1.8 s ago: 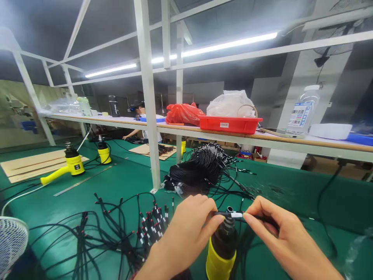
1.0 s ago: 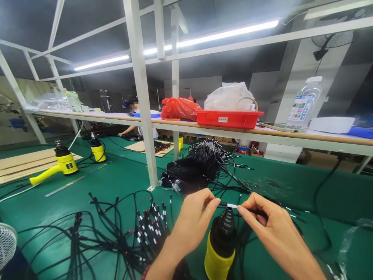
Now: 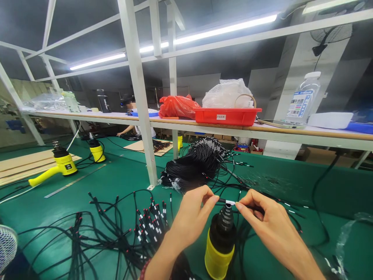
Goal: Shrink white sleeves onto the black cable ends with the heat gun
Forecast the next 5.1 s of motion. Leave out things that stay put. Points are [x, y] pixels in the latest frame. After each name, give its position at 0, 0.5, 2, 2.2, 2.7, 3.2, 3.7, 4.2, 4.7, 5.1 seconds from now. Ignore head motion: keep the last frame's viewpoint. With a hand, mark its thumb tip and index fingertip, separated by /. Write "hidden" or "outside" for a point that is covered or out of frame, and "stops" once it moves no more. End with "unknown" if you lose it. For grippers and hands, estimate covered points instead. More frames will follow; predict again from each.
left hand: [217, 195]/[216, 207] [216, 194]/[216, 206] [218, 195]/[217, 206] [219, 196]/[216, 206] [215, 192]/[214, 203] [218, 197]/[217, 204] [215, 193]/[213, 211] [217, 197]/[218, 204] [215, 192]/[210, 213] [218, 197]/[218, 203]

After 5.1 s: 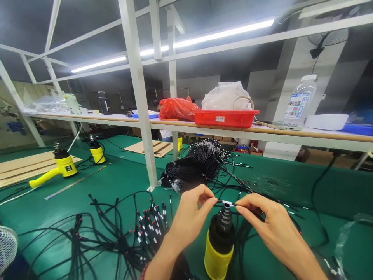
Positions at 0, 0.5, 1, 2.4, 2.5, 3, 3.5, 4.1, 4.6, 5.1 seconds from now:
left hand: [217, 197]/[216, 203] [212, 191]/[207, 211] [213, 198]/[215, 202] [211, 192]/[209, 213] [213, 192]/[210, 214] [213, 192]/[214, 206] [216, 197]/[216, 206] [216, 196]/[214, 209] [214, 199]/[216, 203] [211, 195]/[208, 212]
right hand: [236, 205]/[236, 213] [237, 205]/[236, 214] [238, 206]/[238, 219] [238, 203]/[242, 220] [239, 202]/[243, 221] [237, 204]/[239, 217] [239, 203]/[239, 213] [237, 204]/[239, 213] [238, 203]/[239, 211] [237, 201]/[240, 218]

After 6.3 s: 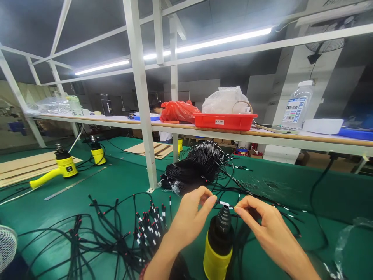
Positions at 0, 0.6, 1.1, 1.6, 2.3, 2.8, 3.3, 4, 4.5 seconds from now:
left hand: [214, 195]/[214, 207] [215, 196]/[212, 208] [213, 193]/[213, 213] [214, 195]/[214, 212] [215, 199]/[217, 204] [213, 197]/[212, 209] [215, 194]/[210, 215] [214, 194]/[214, 211] [213, 194]/[213, 209]

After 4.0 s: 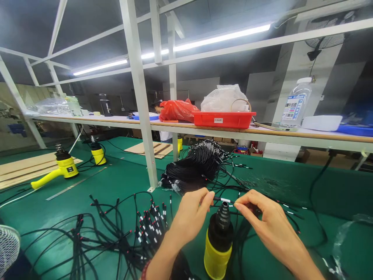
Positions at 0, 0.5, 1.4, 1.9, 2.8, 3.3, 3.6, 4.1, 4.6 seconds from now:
right hand: [236, 201]/[237, 211] [235, 201]/[235, 215] [235, 206]/[238, 221] [235, 203]/[234, 213] [237, 200]/[239, 217] [236, 200]/[244, 221] [235, 199]/[242, 221] [234, 200]/[239, 216] [234, 203]/[233, 214]

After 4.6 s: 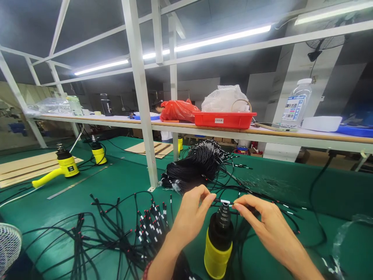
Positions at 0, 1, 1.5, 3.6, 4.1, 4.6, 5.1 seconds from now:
black cable with white sleeve: hidden hidden hidden [218, 273] [229, 232] [228, 202] [227, 200]
left hand: [214, 193]/[210, 205] [192, 214]/[185, 216] [193, 231]/[191, 239] [222, 275]/[218, 278] [213, 235]/[208, 242] [215, 193]/[210, 210] [216, 194]/[211, 210]
right hand: [235, 202]/[233, 213] [320, 224]/[318, 224] [294, 249]/[290, 246] unknown

